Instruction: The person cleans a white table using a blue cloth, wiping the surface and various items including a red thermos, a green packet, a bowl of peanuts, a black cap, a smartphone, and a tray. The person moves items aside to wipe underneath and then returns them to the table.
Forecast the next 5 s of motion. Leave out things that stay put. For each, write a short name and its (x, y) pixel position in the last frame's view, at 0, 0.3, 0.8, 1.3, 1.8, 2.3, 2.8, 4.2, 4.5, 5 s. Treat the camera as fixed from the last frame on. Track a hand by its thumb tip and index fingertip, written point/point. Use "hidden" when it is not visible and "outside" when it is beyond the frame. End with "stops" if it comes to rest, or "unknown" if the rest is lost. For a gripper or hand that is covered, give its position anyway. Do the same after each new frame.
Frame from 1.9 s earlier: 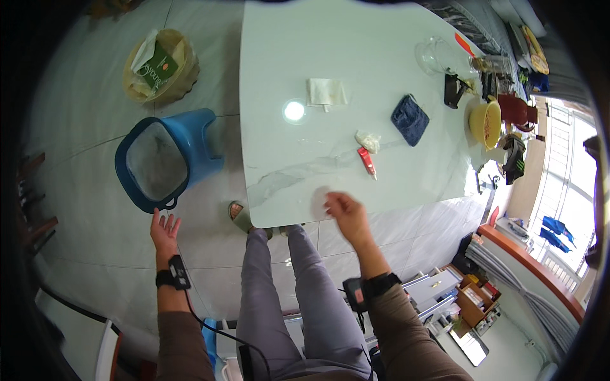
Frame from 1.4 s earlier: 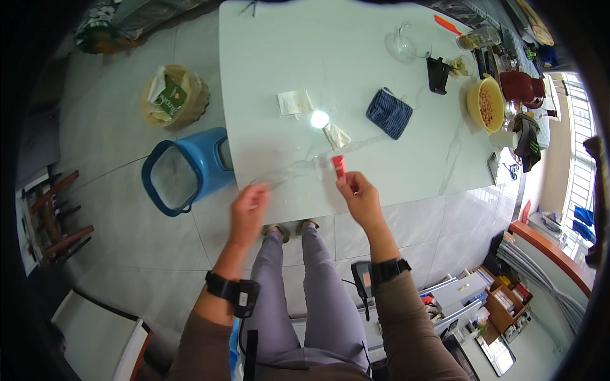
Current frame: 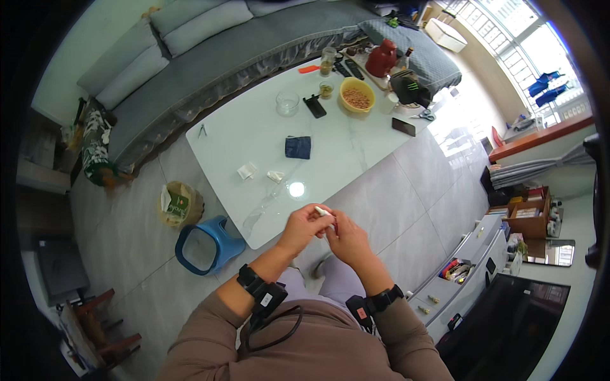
small red tube with white cap: (325, 213) (261, 196) (264, 208) (272, 201) (289, 188) (377, 200) (448, 212) (536, 251) (537, 246) (537, 241)
blue striped cloth: (297, 147) (297, 147) (295, 149) (287, 149) (303, 216) (349, 216) (460, 244) (520, 263) (533, 264) (537, 274)
left hand: (331, 218)/(332, 213) (255, 198)/(253, 194) (256, 211)/(254, 209) (287, 165)/(288, 158) (291, 201)/(299, 187) (320, 200)/(325, 175) (440, 216)/(446, 200) (531, 255)/(531, 254) (524, 259)/(525, 259) (535, 243)/(535, 240)
right hand: (329, 226)/(332, 212) (313, 179)/(311, 180) (306, 158)/(310, 161) (296, 190)/(305, 174) (297, 203)/(290, 196) (344, 183)/(326, 203) (451, 222)/(437, 215) (514, 266)/(509, 260) (525, 265)/(519, 266) (530, 276)/(526, 276)

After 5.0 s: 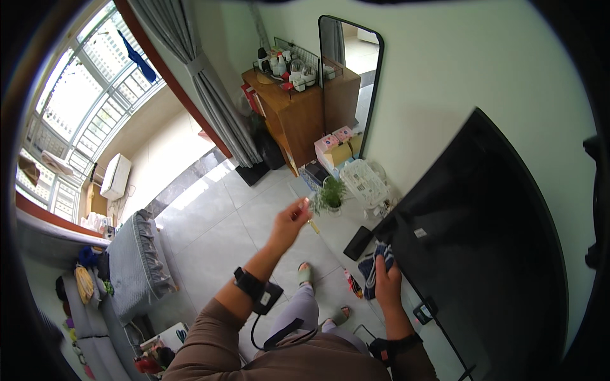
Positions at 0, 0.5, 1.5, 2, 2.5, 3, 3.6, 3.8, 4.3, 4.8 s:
small red tube with white cap: (306, 205) (295, 111) (359, 237) (362, 232) (353, 233) (321, 193) (277, 105) (281, 102) stops
blue striped cloth: (376, 268) (360, 237) (391, 276) (375, 256) (371, 257) (354, 248) (356, 240) (356, 243) (353, 248) (302, 313)
left hand: (309, 214)/(306, 200) (292, 123)/(294, 117) (350, 248)/(354, 245) (357, 244)/(359, 245) (349, 242)/(350, 250) (318, 205)/(321, 205) (276, 111)/(277, 112) (281, 107)/(281, 108) (283, 185)/(285, 182) (294, 313)/(302, 309)
right hand: (379, 257)/(378, 256) (366, 227)/(364, 226) (389, 264)/(392, 254) (371, 241)/(372, 240) (368, 242)/(365, 242) (355, 228)/(351, 239) (360, 221)/(355, 231) (361, 226)/(356, 234) (363, 236)/(356, 230) (303, 305)/(295, 286)

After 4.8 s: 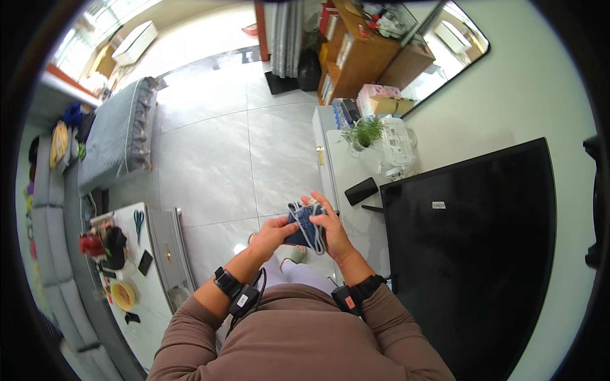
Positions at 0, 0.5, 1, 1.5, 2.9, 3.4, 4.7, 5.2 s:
blue striped cloth: (305, 227) (208, 290) (175, 334) (179, 310) (169, 339) (155, 318) (161, 331) (171, 350)
folded white tissue: hidden hidden (170, 370) (170, 370) (170, 370) (170, 370) (181, 362) outside
crumpled white tissue: hidden hidden (173, 363) (173, 363) (173, 363) (173, 363) hidden outside
left hand: (297, 223)/(303, 223) (201, 295)/(199, 283) (180, 341)/(168, 332) (190, 326)/(178, 318) (199, 346)/(191, 353) (198, 343)/(189, 350) (179, 366)/(179, 367) outside
right hand: (316, 216)/(310, 195) (211, 291)/(216, 270) (169, 326)/(172, 330) (181, 309)/(184, 303) (172, 334)/(167, 337) (161, 319)/(152, 317) (170, 334)/(163, 333) (173, 348)/(168, 349)

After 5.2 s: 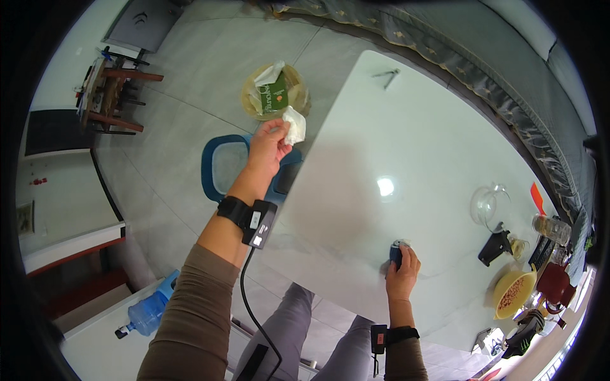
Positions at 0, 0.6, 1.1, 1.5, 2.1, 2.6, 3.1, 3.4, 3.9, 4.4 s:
blue striped cloth: (397, 253) (385, 244) (384, 243) (405, 253) (426, 217) (428, 235) stops
folded white tissue: (295, 124) (252, 84) (263, 79) (263, 79) hidden hidden hidden hidden hidden hidden
crumpled white tissue: (289, 136) (243, 89) (279, 93) (279, 93) (279, 93) (279, 93) (279, 93) (279, 93) hidden hidden
black phone stand: (495, 247) (495, 247) (495, 247) (495, 247) (495, 247) (480, 246) (469, 263) stops
yellow bowl of peanuts: (514, 292) (514, 292) (514, 292) (514, 292) (514, 292) (514, 292) (514, 292) (513, 293) (496, 307) (496, 307)
left hand: (287, 124)/(284, 120) (237, 80)/(242, 81) (235, 83)/(241, 92) (293, 181)/(293, 176) (293, 174)/(280, 168) (431, 231)/(421, 211) (416, 250)/(412, 230) (411, 263)/(408, 243) (450, 308)/(448, 292) (453, 304)/(452, 287)
right hand: (397, 265)/(404, 247) (385, 255)/(390, 236) (383, 254)/(388, 234) (410, 259)/(419, 244) (409, 232)/(424, 217) (465, 258)/(474, 256) (482, 306)/(477, 304) (488, 302)/(488, 294) (492, 340)/(493, 339) (513, 354)/(520, 351)

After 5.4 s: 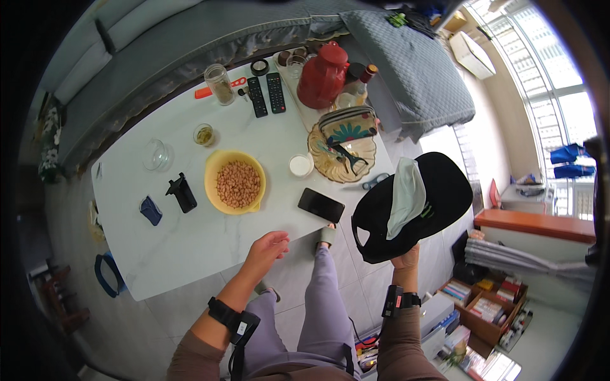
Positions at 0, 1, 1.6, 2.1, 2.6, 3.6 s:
black cap with green logo: (412, 207) (416, 149) (362, 149) (341, 149) (339, 153) (347, 215)
patterned zip pouch with strap: (347, 126) (365, 136) (325, 145) hidden hidden hidden
scalloped amber glass dish: (341, 151) (341, 151) (341, 151) (341, 151) (341, 151) (344, 210)
left hand: (285, 240)/(288, 234) (343, 148)/(348, 140) (341, 180)/(343, 160) (333, 184)/(320, 172) (325, 191)/(311, 188) (330, 249)/(319, 233)
right hand: (410, 233)/(399, 214) (429, 161)/(417, 155) (397, 157)/(389, 143) (361, 159)/(364, 132) (380, 141)/(383, 135) (385, 219)/(380, 197)

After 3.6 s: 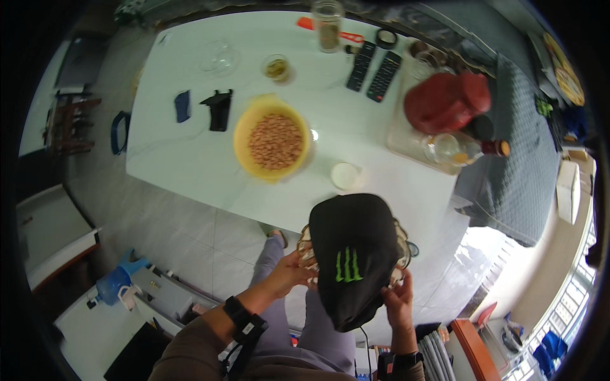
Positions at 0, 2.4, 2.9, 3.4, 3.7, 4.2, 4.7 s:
blue striped cloth: (182, 106) (162, 170) (195, 190) (179, 142) (239, 170) (251, 171) (302, 216)
black cap with green logo: (353, 257) hidden hidden (161, 223) (165, 189) (180, 156) (177, 154)
scalloped amber glass dish: (353, 254) hidden hidden (169, 197) (173, 168) (184, 148) (182, 153)
right hand: (382, 290)/(397, 264) (178, 181)/(168, 168) (208, 189)/(210, 179) (187, 158)/(187, 137) (243, 187)/(247, 163) (250, 186)/(260, 164) (291, 232)/(299, 213)

